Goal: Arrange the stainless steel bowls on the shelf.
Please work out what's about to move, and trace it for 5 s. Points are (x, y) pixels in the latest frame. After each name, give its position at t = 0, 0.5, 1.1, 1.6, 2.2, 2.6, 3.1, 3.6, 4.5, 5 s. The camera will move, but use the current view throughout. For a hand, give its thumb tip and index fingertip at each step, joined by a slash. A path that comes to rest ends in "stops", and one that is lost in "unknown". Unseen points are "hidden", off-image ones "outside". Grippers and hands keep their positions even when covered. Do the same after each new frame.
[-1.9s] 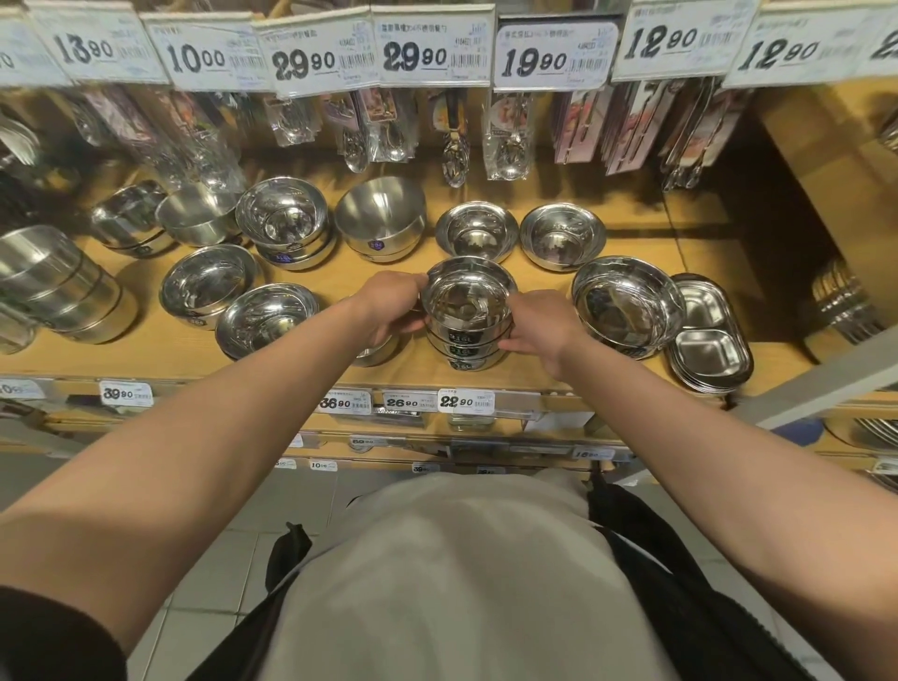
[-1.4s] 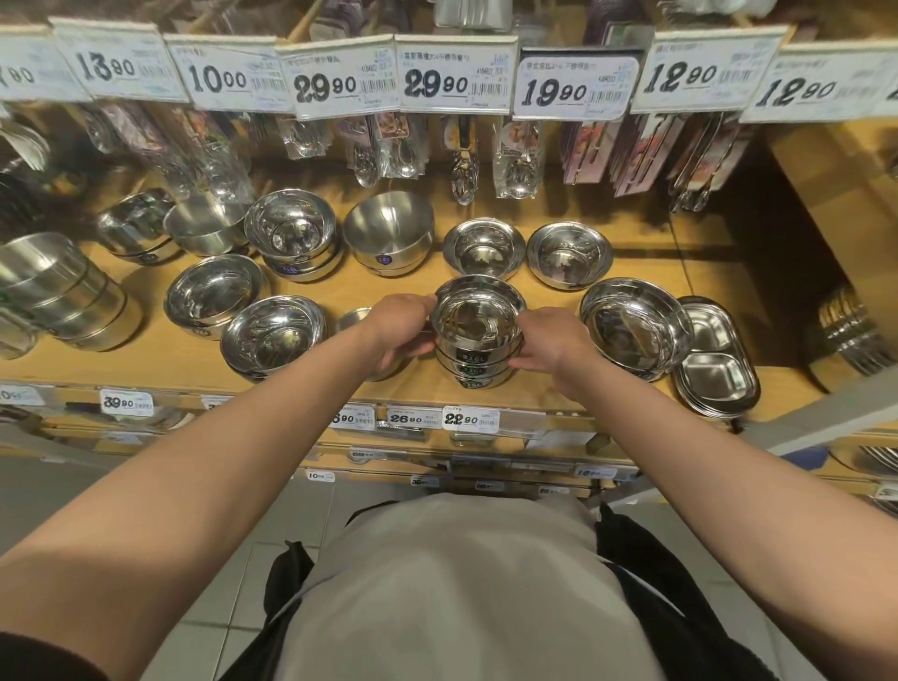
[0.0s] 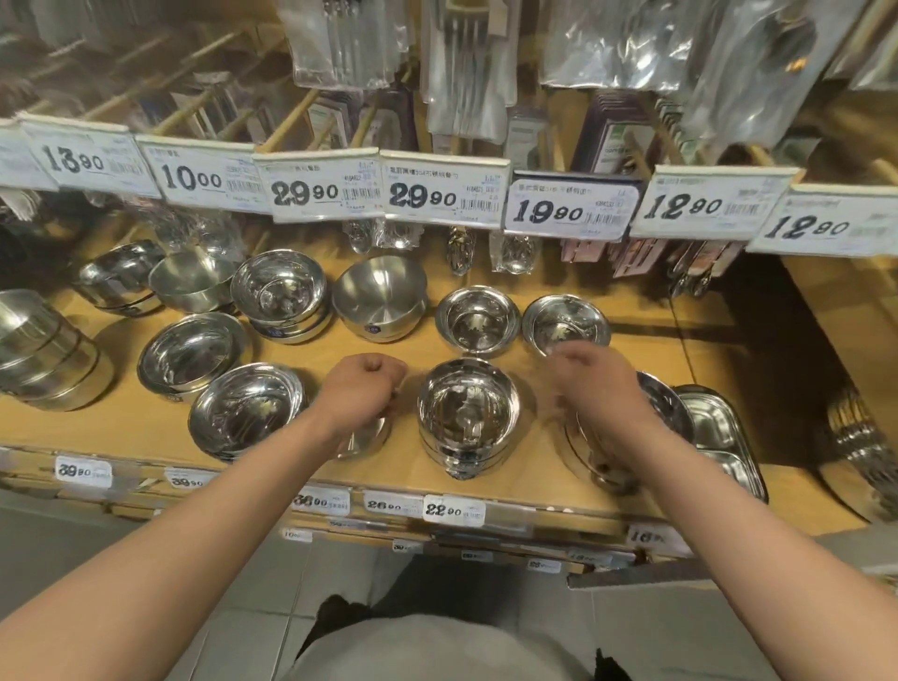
small shallow polished steel bowl: (477, 320) (477, 320) (478, 323) (459, 320) (338, 330) (136, 364) (57, 354) (132, 355) hidden hidden
shallow wide-rimmed polished steel bowl: (565, 324) (565, 324) (577, 327) (568, 304) (490, 289) (310, 305) (214, 301) (171, 306) (131, 358) (116, 364)
left hand: (397, 368)/(408, 382) (442, 341)/(443, 347) (460, 348)/(464, 349) (428, 349)/(436, 346) (309, 370)/(316, 364) (118, 422)/(125, 409) (34, 402)/(45, 390) (119, 385)/(118, 387) (111, 380)/(126, 385) (108, 388)/(117, 397)
right hand: (550, 358)/(544, 350) (594, 330)/(602, 345) (609, 342)/(606, 343) (605, 328)/(605, 325) (530, 314)/(531, 318) (351, 327)/(352, 324) (235, 334)/(264, 335) (202, 341)/(218, 340) (180, 378)/(212, 360) (334, 419)/(353, 441)

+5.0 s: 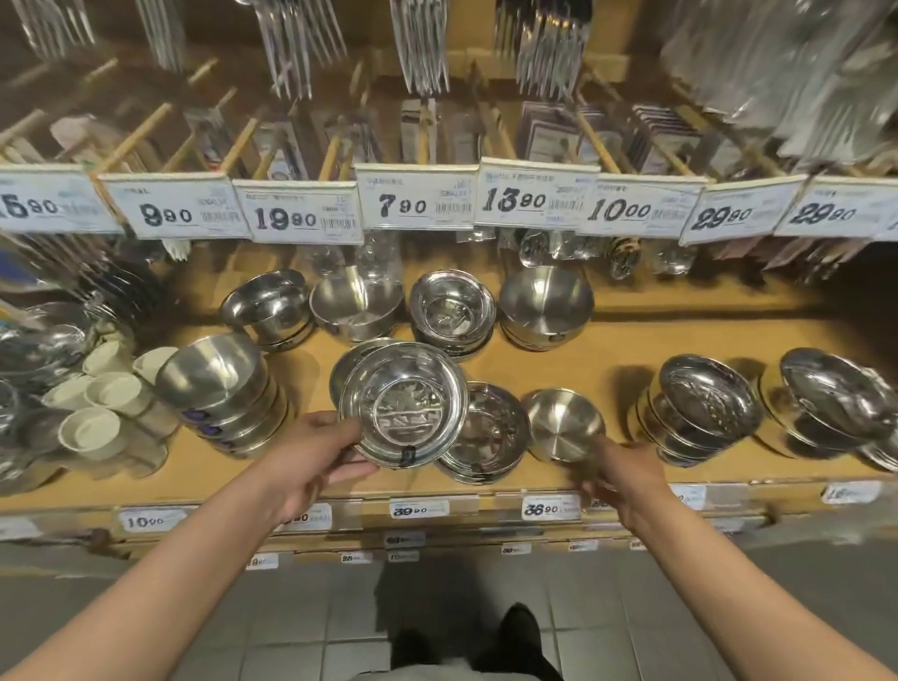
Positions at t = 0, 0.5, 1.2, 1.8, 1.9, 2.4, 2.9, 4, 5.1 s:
shallow wide-rimmed polished steel bowl: (403, 404) (399, 406) (486, 395) (597, 441) (592, 445) (584, 422) (572, 416) stops
small deep brushed steel bowl: (563, 425) (568, 425) (641, 425) (757, 376) (773, 370) (751, 352) (520, 345) (215, 345) (209, 357)
left hand: (373, 431)/(377, 439) (365, 436)/(369, 432) (451, 422)/(453, 424) (576, 469)/(565, 453) (578, 472)/(556, 462) (578, 448)/(582, 456) (426, 488)/(432, 493) (143, 325)/(163, 334) (64, 333)/(83, 343)
right hand: (574, 432)/(583, 451) (576, 453)/(576, 451) (658, 465)/(654, 461) (783, 422)/(766, 416) (803, 417)/(781, 409) (795, 391)/(772, 383) (546, 382)/(539, 382) (224, 355)/(240, 351) (339, 345)/(344, 354)

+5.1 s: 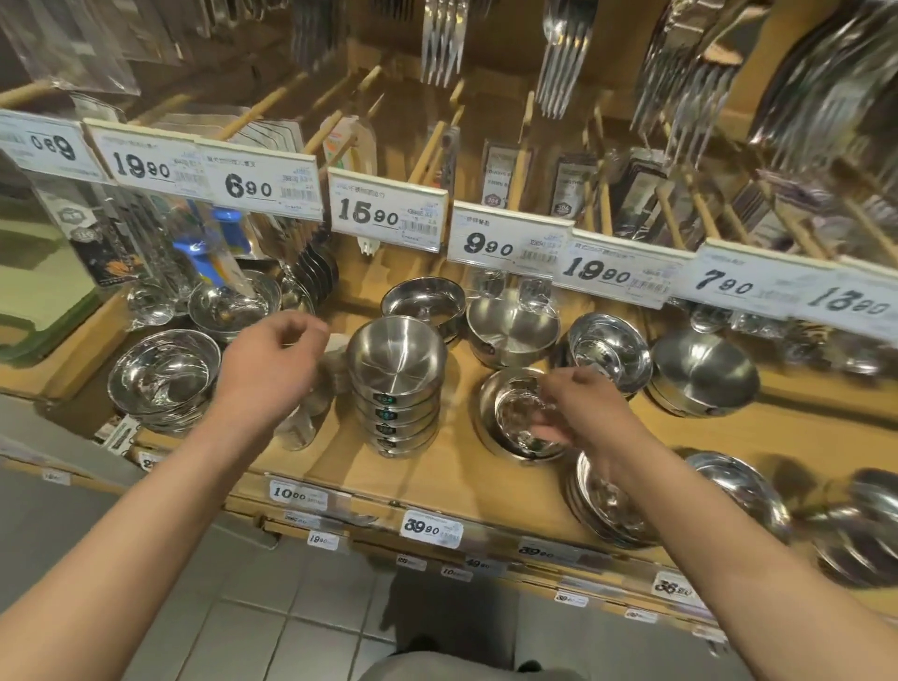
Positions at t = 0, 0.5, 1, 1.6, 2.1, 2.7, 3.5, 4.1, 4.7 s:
deep polished steel bowl with blue sticker: (519, 413) (519, 413) (533, 414) (520, 448) (524, 449) (523, 448) (567, 431) (626, 483) (559, 426)
shallow wide-rimmed polished steel bowl: (612, 498) (612, 498) (624, 486) (633, 488) (626, 484) (632, 493) (736, 472) (760, 493) (643, 486)
left hand: (321, 319)/(330, 331) (501, 445)/(508, 455) (498, 443)/(504, 442) (496, 486)/(487, 479) (518, 461)/(501, 433) (491, 442)/(485, 425) (537, 445)/(532, 426) (607, 481)/(598, 452) (532, 437)/(527, 414)
right hand: (536, 381)/(534, 389) (648, 519)/(660, 524) (640, 520)/(640, 524) (638, 527)/(634, 527) (638, 518)/(636, 513) (655, 521)/(649, 515) (741, 516)/(736, 505) (771, 539)/(766, 530) (658, 529)/(656, 517)

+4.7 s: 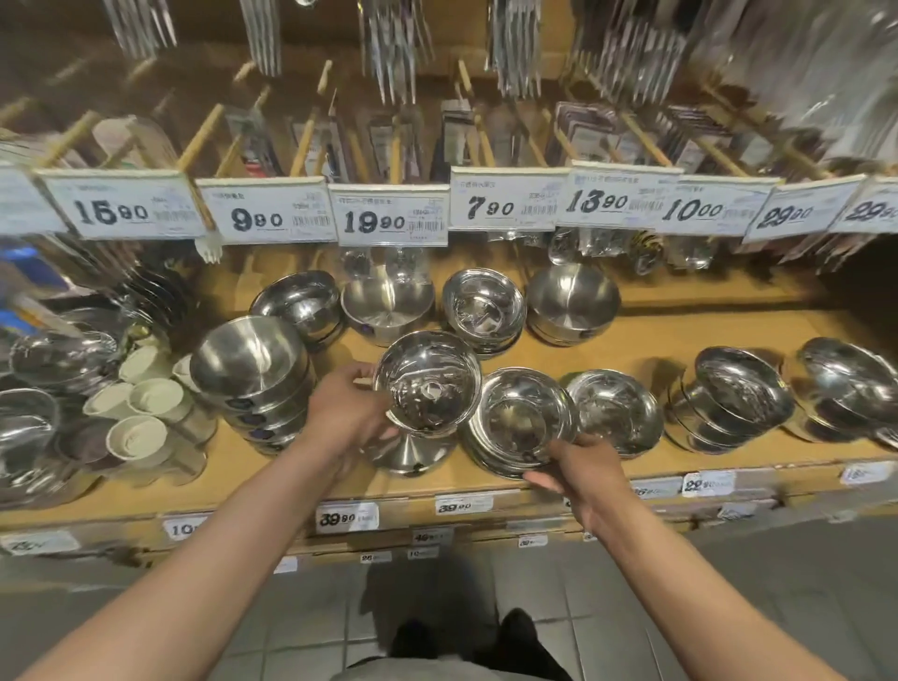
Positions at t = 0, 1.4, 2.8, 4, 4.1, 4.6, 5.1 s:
deep polished steel bowl with blue sticker: (428, 383) (734, 369) (758, 371) (744, 372) stops
shallow wide-rimmed polished steel bowl: (521, 416) (548, 427) stops
left hand: (400, 401)/(391, 380) (678, 360)/(692, 366) (727, 383)/(725, 376) (710, 366)/(701, 366) (711, 364)/(693, 367) (705, 362)/(711, 368) (716, 370)/(727, 374)
right hand: (540, 450)/(540, 440) (785, 367)/(770, 352) (787, 347)/(795, 342) (787, 358)/(787, 378) (788, 359)/(789, 382) (787, 358)/(776, 372) (791, 358)/(777, 375)

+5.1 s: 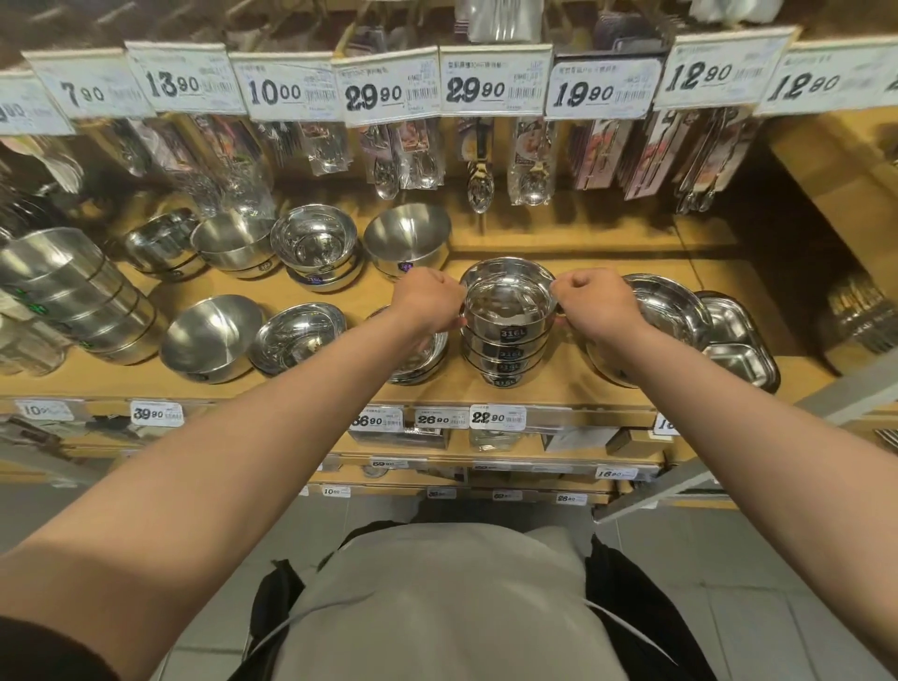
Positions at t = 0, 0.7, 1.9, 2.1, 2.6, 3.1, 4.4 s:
shallow wide-rimmed polished steel bowl: (296, 337) (296, 337) (276, 328) (275, 332) (306, 272) (378, 315) (369, 326)
left hand: (459, 290)/(467, 294) (310, 319)/(316, 325) (248, 335)/(247, 324) (250, 341)/(246, 329) (284, 290)/(275, 271) (338, 317)/(345, 300) (328, 320)/(320, 324)
right hand: (561, 285)/(552, 306) (425, 363)/(419, 364) (321, 354)/(319, 370) (315, 352)/(317, 378) (350, 300)/(348, 305) (415, 341)/(423, 340) (401, 344)/(410, 358)

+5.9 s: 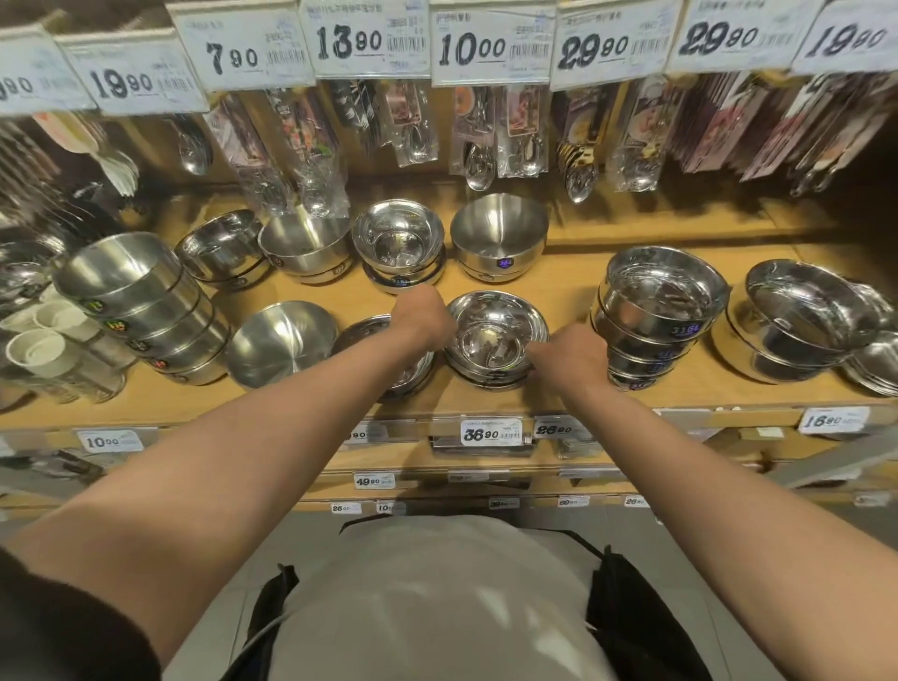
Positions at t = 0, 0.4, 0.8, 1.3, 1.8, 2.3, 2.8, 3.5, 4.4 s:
shallow polished steel bowl: (379, 352) (379, 352) (379, 352) (379, 352) (370, 351) (396, 239) (462, 222) (497, 310) (497, 320)
left hand: (434, 322)/(437, 328) (425, 321)/(429, 323) (444, 320)/(444, 326) (340, 328)/(340, 333) (331, 362)/(324, 352) (355, 249)/(348, 249) (412, 231)/(413, 230) (453, 312)/(452, 312) (458, 323)/(463, 329)
right hand: (536, 347)/(543, 360) (520, 352)/(530, 371) (533, 354)/(536, 372) (426, 345)/(434, 386) (400, 370)/(400, 393) (440, 252)/(446, 272) (515, 225)/(514, 231) (539, 314)/(559, 322) (541, 329)/(539, 347)

